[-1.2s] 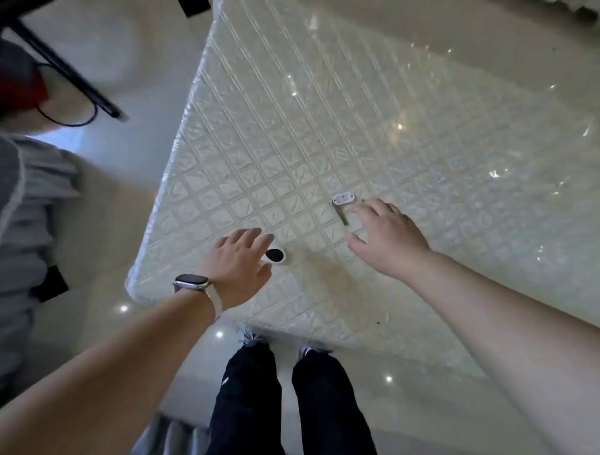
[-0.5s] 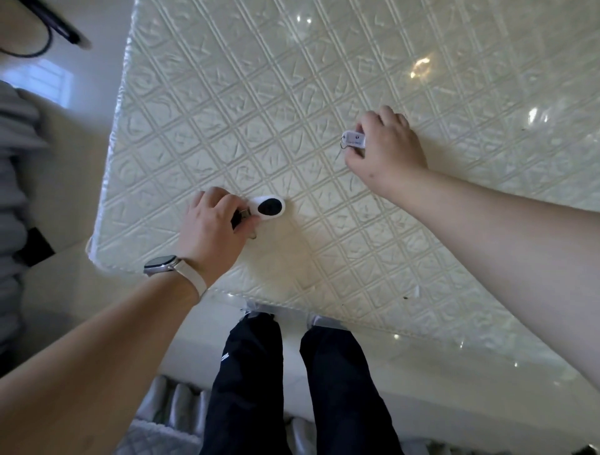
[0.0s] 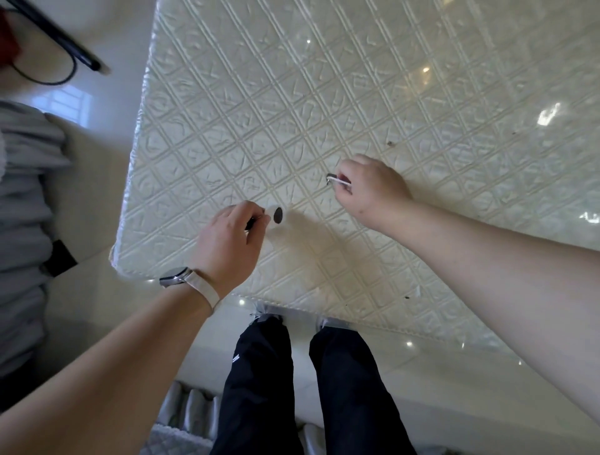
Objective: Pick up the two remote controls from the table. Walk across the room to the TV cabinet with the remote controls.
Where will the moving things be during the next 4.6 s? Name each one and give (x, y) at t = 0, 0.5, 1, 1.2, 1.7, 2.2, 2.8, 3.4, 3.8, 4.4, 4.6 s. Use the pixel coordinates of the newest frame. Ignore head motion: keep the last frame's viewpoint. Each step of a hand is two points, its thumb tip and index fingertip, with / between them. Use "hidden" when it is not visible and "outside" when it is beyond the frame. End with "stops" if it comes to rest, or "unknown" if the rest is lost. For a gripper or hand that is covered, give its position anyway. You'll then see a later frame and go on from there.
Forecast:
keys with black and white oval remote fob: (267, 219) (292, 195) hidden hidden hidden hidden hidden hidden hidden hidden hidden
key with small white remote tag: (337, 180) (364, 197) hidden hidden hidden hidden hidden hidden hidden hidden hidden
left hand: (263, 217)/(260, 220) (255, 168)/(263, 177) unknown
right hand: (340, 181)/(346, 181) (362, 203)/(356, 214) unknown

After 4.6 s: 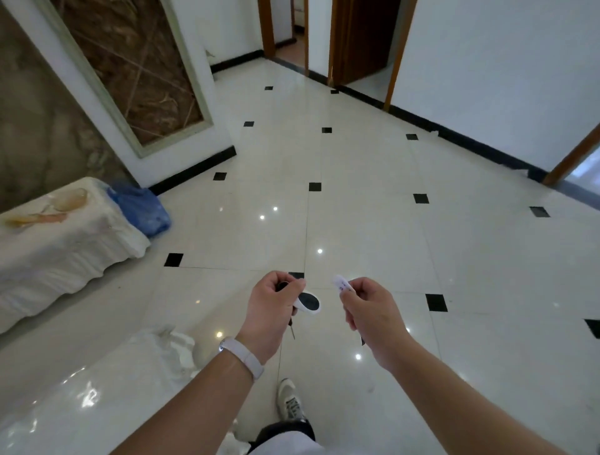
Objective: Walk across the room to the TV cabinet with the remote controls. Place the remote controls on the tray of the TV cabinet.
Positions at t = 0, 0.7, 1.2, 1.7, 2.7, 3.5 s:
keys with black and white oval remote fob: (303, 300) (194, 186) (183, 139) (132, 132) (7, 132) (17, 149)
key with small white remote tag: (343, 284) (228, 166) (205, 119) (149, 114) (32, 113) (33, 141)
left hand: (304, 282)/(298, 289) (191, 174)/(188, 180) (177, 131)/(176, 136) (125, 125)/(125, 129) outside (11, 149)/(10, 150)
right hand: (343, 290)/(343, 301) (231, 174)/(229, 176) (209, 123)/(210, 126) (150, 115)/(154, 120) (32, 116)/(32, 116) (33, 143)/(36, 142)

